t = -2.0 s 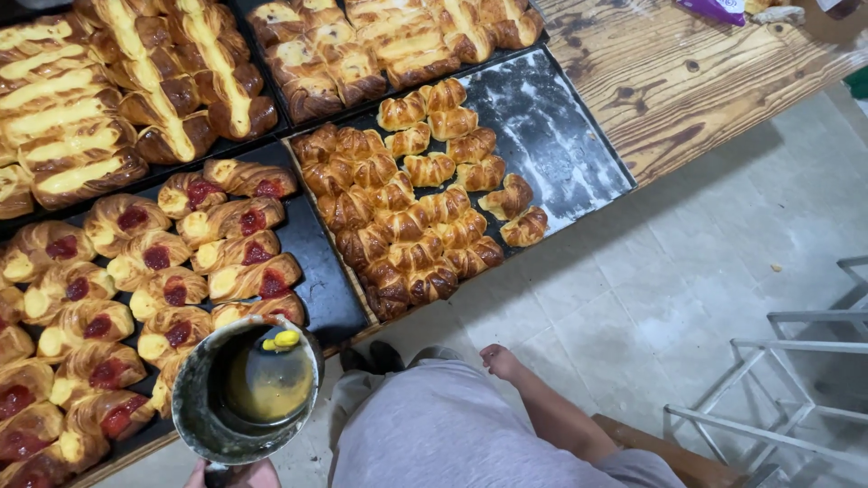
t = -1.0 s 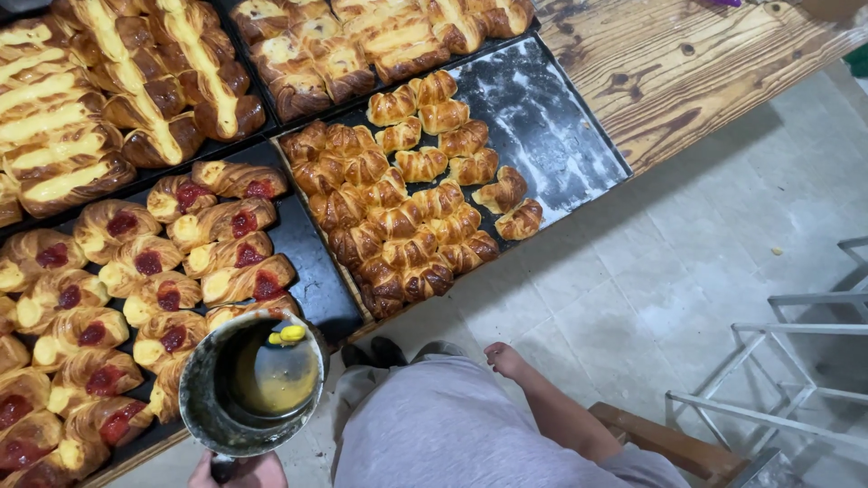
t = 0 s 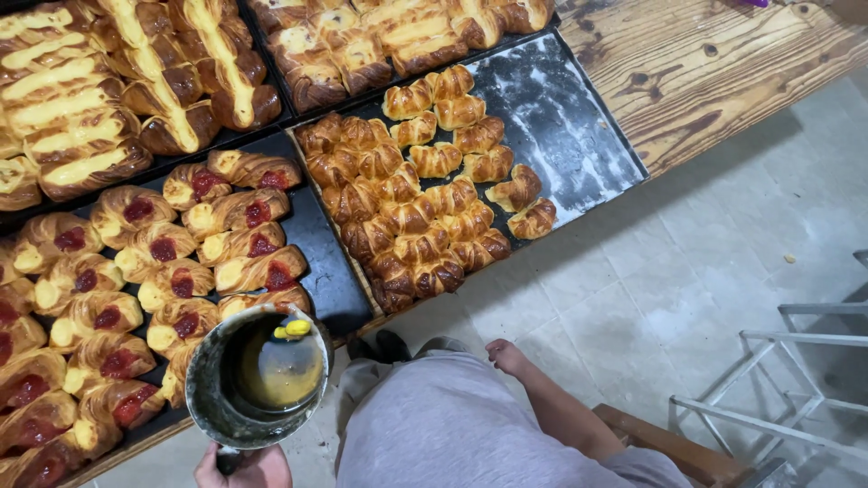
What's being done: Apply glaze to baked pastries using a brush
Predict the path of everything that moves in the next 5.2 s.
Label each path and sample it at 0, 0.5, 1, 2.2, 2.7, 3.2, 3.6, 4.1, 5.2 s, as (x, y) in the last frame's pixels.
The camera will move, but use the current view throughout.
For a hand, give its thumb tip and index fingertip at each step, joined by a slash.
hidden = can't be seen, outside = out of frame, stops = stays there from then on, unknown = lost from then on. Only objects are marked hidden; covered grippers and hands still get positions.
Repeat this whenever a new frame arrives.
metal glaze pot with black handle: (258, 377) (256, 379) (255, 376) hidden (279, 367) (216, 395) (122, 441) (55, 434) outside
yellow pastry brush with blue bristles: (287, 331) (287, 331) (287, 331) (287, 331) (287, 331) (241, 365) (176, 377) (141, 287) (68, 190)
right hand: (491, 353)/(484, 349) (495, 349)/(483, 346) (489, 345)/(482, 345) (479, 349)/(474, 353) (280, 355)/(257, 312) (172, 398)/(167, 384) (74, 396)/(79, 389) (38, 270)/(47, 275) outside

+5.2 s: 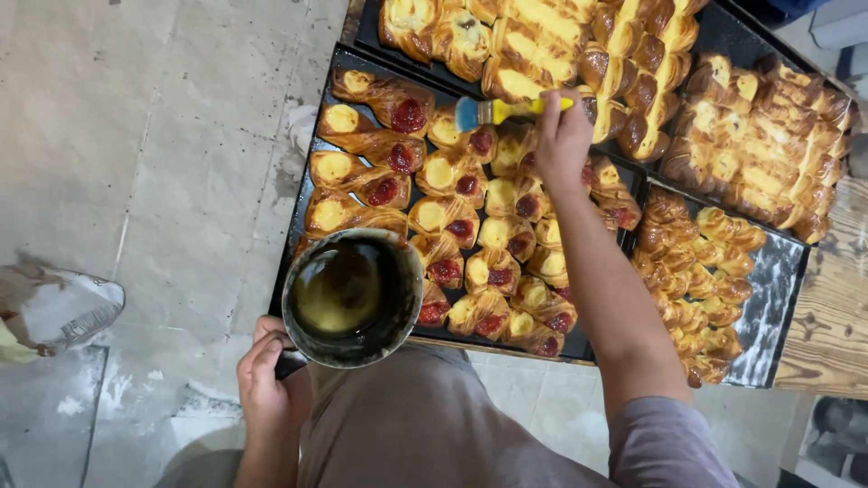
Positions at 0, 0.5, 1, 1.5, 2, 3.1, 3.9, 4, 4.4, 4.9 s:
metal glaze pot with black handle: (351, 298) (341, 292) (345, 286) (353, 288) (358, 292) (389, 300) (324, 473) (323, 477) (350, 478) (381, 474)
yellow pastry brush with blue bristles: (513, 110) (529, 113) (504, 174) (506, 198) (503, 157) (484, 256) (455, 207) (459, 205) (515, 234) (521, 219)
left hand: (277, 342)/(298, 360) (264, 333)/(282, 354) (268, 329)/(280, 352) (276, 331)/(289, 354) (283, 336)/(296, 357) (323, 345)/(337, 363) outside outside outside outside
right hand: (557, 94)/(547, 100) (575, 96)/(560, 110) (555, 171)/(541, 177) (549, 196)/(534, 196) (546, 152)/(534, 154) (564, 256)/(537, 251) (504, 197)/(489, 201) (500, 200)/(487, 202) (566, 231)/(551, 231) (580, 217)/(567, 221)

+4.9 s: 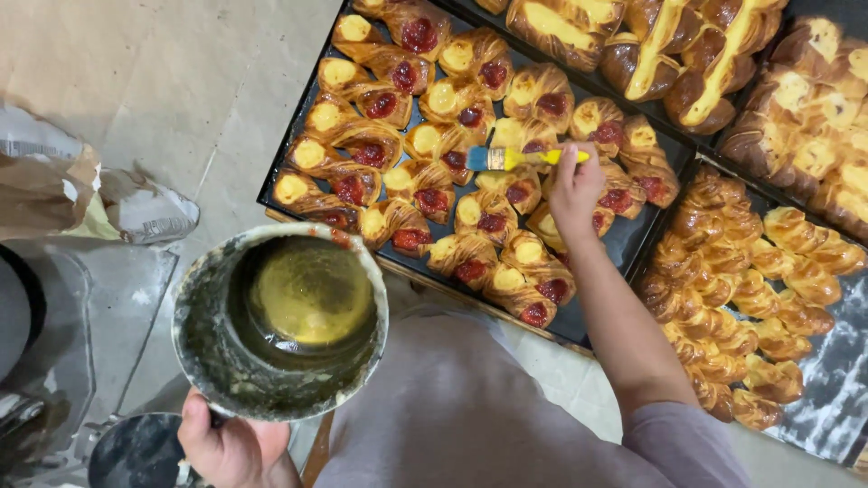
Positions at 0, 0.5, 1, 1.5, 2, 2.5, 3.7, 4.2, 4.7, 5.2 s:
metal glaze pot with black handle: (281, 323) (306, 285) (292, 275) (232, 293) (231, 311) (231, 307) (272, 284) (266, 270) (274, 266) (254, 275)
yellow pastry brush with blue bristles: (523, 159) (441, 284) (345, 228) (484, 178) (462, 160) (429, 197) (456, 286) (275, 280) (405, 232) (453, 218)
left hand: (191, 399)/(214, 336) (197, 365)/(241, 360) (189, 354)/(229, 348) (138, 384)/(173, 348) (132, 397)/(162, 357) (132, 396)/(167, 356) (179, 362)/(215, 357) (184, 348)/(218, 354) (188, 334)/(218, 346) (172, 342)/(203, 356)
right hand: (574, 146)/(562, 154) (563, 282)/(524, 257) (390, 196)/(382, 187) (540, 162)/(525, 165) (490, 136)/(486, 143) (472, 192)/(465, 190) (552, 306)/(535, 285) (291, 279)/(295, 263) (492, 213)/(462, 207) (490, 208)/(479, 208)

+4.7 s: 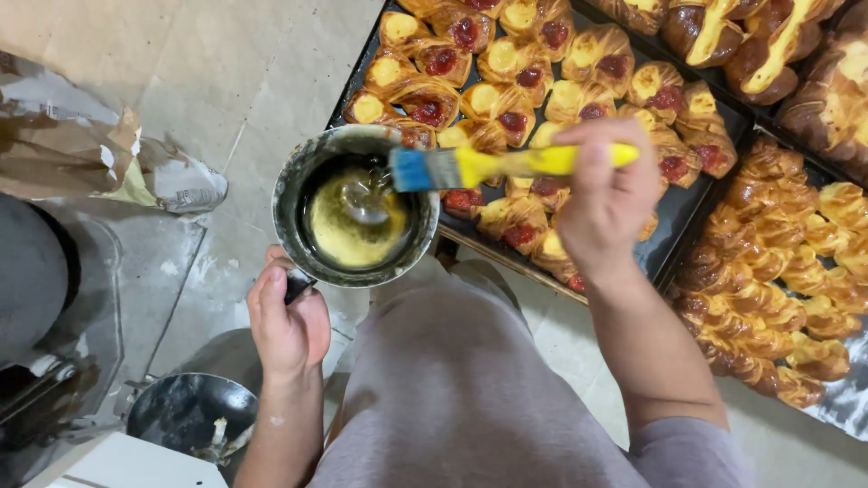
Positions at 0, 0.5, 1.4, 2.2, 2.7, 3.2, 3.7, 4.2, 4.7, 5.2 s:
metal glaze pot with black handle: (355, 206) (334, 215) (326, 213) (366, 205) (448, 182) (522, 134) (513, 131) (500, 137) (493, 131) (495, 131)
yellow pastry brush with blue bristles: (502, 164) (514, 175) (485, 205) (554, 218) (515, 172) (751, 83) (689, 33) (673, 18) (635, 62) (692, 91)
left hand: (276, 267)/(302, 281) (259, 274)/(287, 291) (244, 272)/(276, 282) (284, 255)/(311, 265) (368, 214)/(381, 235) (444, 157)/(448, 171) (440, 157)/(450, 180) (427, 160)/(437, 191) (420, 162)/(435, 177) (422, 160)/(439, 173)
right hand: (601, 139)/(561, 139) (555, 163)/(541, 165) (520, 190)/(509, 191) (623, 221)/(602, 220) (534, 159)/(530, 158) outside/(829, 79) (750, 21)/(724, 30) outside/(704, 6) (690, 47)/(672, 56) (751, 81)/(731, 91)

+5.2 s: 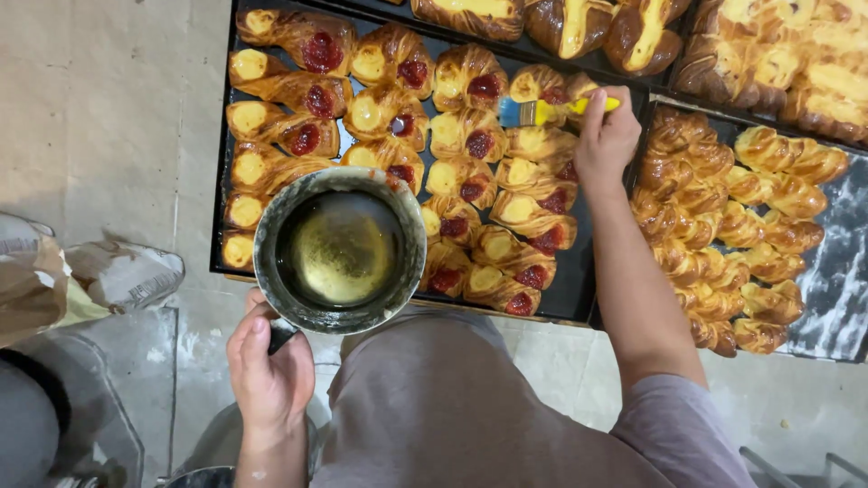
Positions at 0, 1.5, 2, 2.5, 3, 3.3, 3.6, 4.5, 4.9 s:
metal glaze pot with black handle: (339, 251) (386, 244) (370, 264) (349, 310) (341, 325) (341, 328) (344, 327) (366, 327) (347, 361)
yellow pastry brush with blue bristles: (556, 110) (445, 228) (531, 132) (515, 127) (511, 150) (547, 135) (551, 167) (411, 320) (565, 200)
left hand: (259, 323)/(289, 318) (309, 297)/(325, 314) (297, 330)/(316, 345) (272, 386)/(308, 380) (260, 404)/(298, 396) (259, 405)/(295, 392) (256, 406)/(294, 399) (278, 397)/(301, 405) (253, 448)/(292, 439)
right hand: (607, 91)/(595, 100) (494, 199)/(477, 199) (597, 120)/(575, 120) (555, 108)/(543, 115) (553, 126)/(544, 133) (597, 121)/(585, 131) (605, 159)/(591, 164) (445, 297)/(435, 290) (660, 186)/(636, 186)

